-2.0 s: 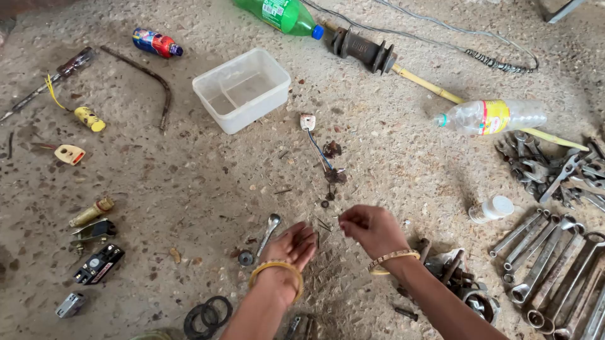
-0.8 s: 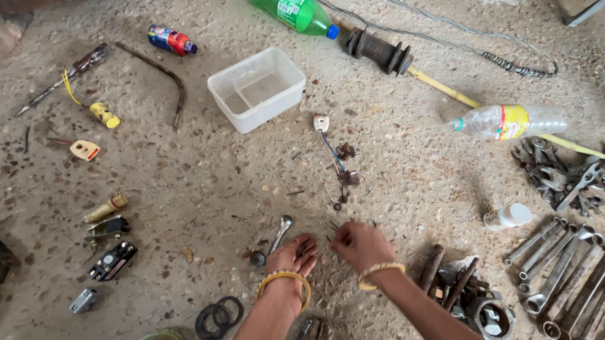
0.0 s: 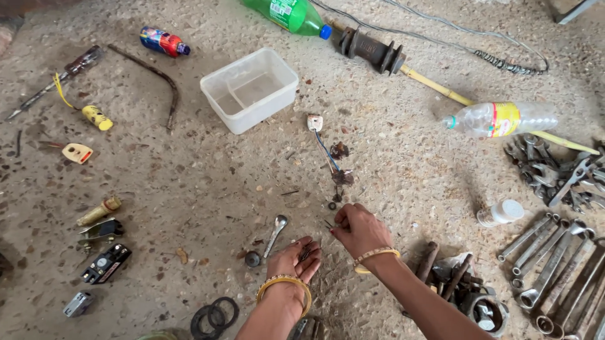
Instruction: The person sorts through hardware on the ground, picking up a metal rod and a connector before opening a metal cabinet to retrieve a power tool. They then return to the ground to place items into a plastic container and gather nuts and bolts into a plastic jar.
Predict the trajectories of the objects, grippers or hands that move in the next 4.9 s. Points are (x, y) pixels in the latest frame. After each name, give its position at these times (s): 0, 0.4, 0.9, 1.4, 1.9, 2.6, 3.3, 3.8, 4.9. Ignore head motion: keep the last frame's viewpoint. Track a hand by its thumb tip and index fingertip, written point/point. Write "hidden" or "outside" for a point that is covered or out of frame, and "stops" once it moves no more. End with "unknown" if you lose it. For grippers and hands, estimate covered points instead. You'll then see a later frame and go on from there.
silver metal lever handle: (275, 234) (275, 234) (275, 234) (275, 234) (277, 233) (360, 229) (397, 216) (395, 217) (389, 210)
bunch of small nails: (304, 254) (311, 252) (318, 252) (312, 253) (300, 265) hidden hidden hidden hidden
left hand: (296, 244)/(308, 242) (304, 243)/(314, 241) (310, 244)/(319, 240) (305, 239)/(315, 239) (293, 253)/(303, 250) (333, 222)/(347, 225) (375, 224)/(379, 211) (371, 226)/(376, 208) (358, 209)/(363, 206)
right hand: (333, 231)/(341, 224) (333, 230)/(339, 225) (334, 234)/(339, 226) (329, 230)/(332, 226) (282, 225)/(287, 216) (387, 221)/(389, 216) (434, 215)/(442, 213) (431, 220)/(442, 214) (422, 217)/(424, 213)

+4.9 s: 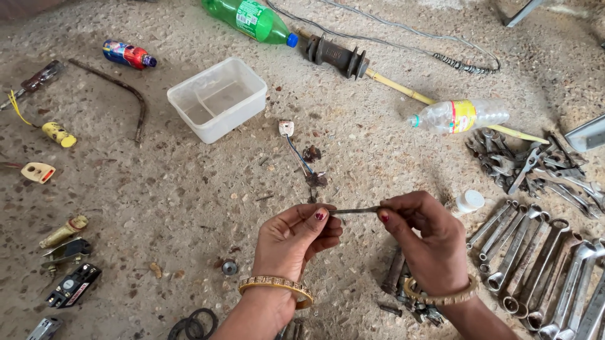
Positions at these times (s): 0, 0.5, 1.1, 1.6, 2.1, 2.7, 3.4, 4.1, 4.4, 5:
silver metal lever handle: (355, 211) (360, 218) (351, 221) (343, 254) (340, 264) (339, 256) (359, 255) (372, 225) (379, 208) (379, 215)
left hand: (324, 212)/(329, 209) (328, 217)/(333, 202) (323, 215)/(326, 202) (333, 234)/(340, 225) (333, 232)/(337, 226) (330, 232)/(333, 223) (354, 230)/(355, 223) (359, 225)/(357, 227) (360, 223)/(354, 222) (359, 219)/(349, 215)
right hand: (385, 215)/(386, 212) (393, 219)/(394, 215) (383, 222)/(383, 219) (352, 247)/(345, 247) (345, 235)/(344, 254) (347, 274)/(339, 253) (373, 273)/(363, 255) (374, 248)/(374, 233) (375, 232)/(380, 219) (372, 233)/(375, 221)

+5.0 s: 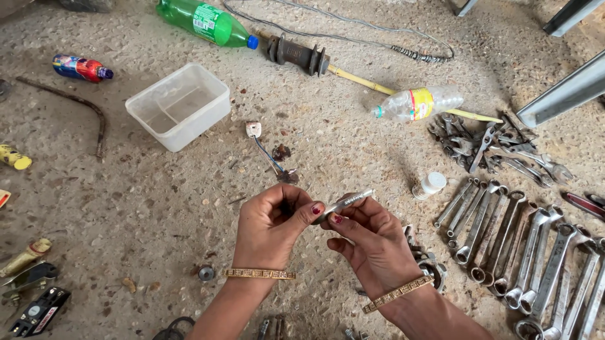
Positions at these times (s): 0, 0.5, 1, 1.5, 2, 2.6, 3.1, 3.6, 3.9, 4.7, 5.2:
silver metal lever handle: (344, 203) (335, 204) (332, 203) (345, 206) (434, 272) outside hidden hidden hidden hidden hidden
left hand: (321, 208)/(312, 205) (314, 201)/(305, 202) (311, 199)/(302, 198) (322, 202)/(311, 208) (394, 253)/(395, 255) outside outside (476, 288)/(486, 288) (348, 235)/(360, 239) (218, 228)/(232, 232) (222, 204)/(222, 198)
right hand: (336, 220)/(338, 208) (333, 219)/(336, 209) (337, 212)/(338, 210) (386, 191)/(358, 211) (428, 261)/(423, 262) outside outside outside (455, 231)/(444, 227) (296, 200)/(297, 201) (278, 193)/(286, 192)

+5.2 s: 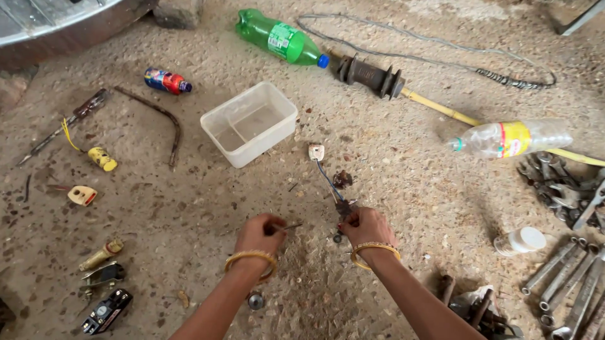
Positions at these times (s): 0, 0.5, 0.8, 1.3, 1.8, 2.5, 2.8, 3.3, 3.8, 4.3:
left hand: (283, 232)/(283, 225) (296, 228)/(294, 223) (294, 227)/(293, 223) (291, 232)/(290, 226) (325, 235)/(326, 236) (294, 186)/(292, 184) (295, 187)/(289, 185) (292, 192)/(290, 190) (320, 204)/(320, 214) (334, 244)/(339, 241)
right hand: (342, 227)/(349, 226) (341, 228)/(352, 228) (344, 228)/(351, 227) (338, 229)/(348, 230) (365, 226)/(355, 223) (348, 220)/(347, 227) (386, 223)/(382, 219) (378, 256)/(382, 255) (394, 240)/(393, 243) (358, 262)/(362, 259)

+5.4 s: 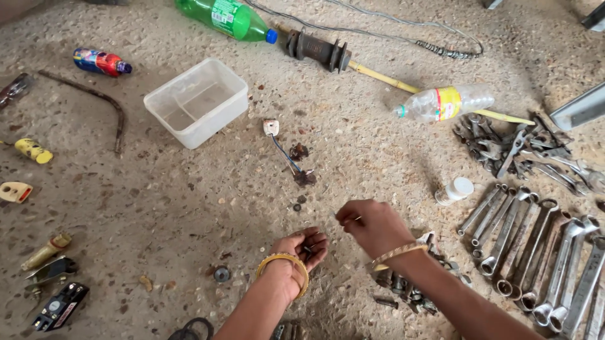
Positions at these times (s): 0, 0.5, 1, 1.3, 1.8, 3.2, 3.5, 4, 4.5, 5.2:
bunch of small nails: (308, 248) (323, 260) (332, 268) (335, 268) hidden (341, 252) stops
small metal connector: hidden hidden hidden hidden hidden hidden hidden (436, 327) (380, 200) (351, 189)
left hand: (302, 235)/(317, 231) (316, 250)/(333, 250) (330, 251)/(343, 259) (322, 246)/(340, 253) (347, 230)/(346, 244) (371, 292)/(368, 283) outside/(410, 333) outside (390, 192)/(386, 191) (345, 185)/(348, 184)
right hand: (347, 220)/(340, 221) (365, 228)/(364, 226) (364, 256)/(357, 252) (350, 272)/(346, 259) (348, 256)/(345, 250) (385, 222)/(384, 224) (431, 297)/(424, 293) (450, 329)/(442, 321) (397, 209)/(388, 201) (357, 190)/(353, 188)

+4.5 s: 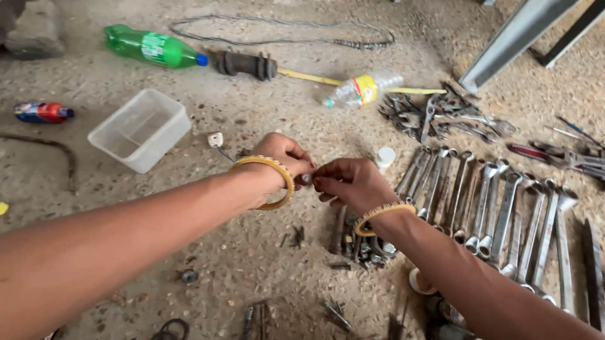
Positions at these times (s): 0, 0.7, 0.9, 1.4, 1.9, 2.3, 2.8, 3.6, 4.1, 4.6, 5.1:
small metal connector: (306, 178) (280, 175) (277, 175) (284, 173) (288, 173) (288, 175) (289, 173) (291, 176) (290, 167) (288, 166) (292, 154)
left hand: (313, 170)/(311, 171) (274, 172)/(277, 171) (271, 169)/(273, 168) (277, 168)/(281, 170) (282, 175)/(284, 169) (282, 175)/(284, 169) (284, 160)/(282, 166) (287, 186)/(276, 178) (289, 184)/(283, 161) (289, 181)/(285, 154) (288, 177)/(287, 156)
right hand: (318, 182)/(313, 178) (284, 174)/(283, 174) (282, 169)/(279, 172) (293, 163)/(288, 170) (295, 163)/(291, 171) (296, 161)/(290, 171) (292, 165)/(290, 169) (298, 171)/(297, 176) (300, 161)/(298, 163) (298, 162)/(298, 165) (300, 154)/(299, 143)

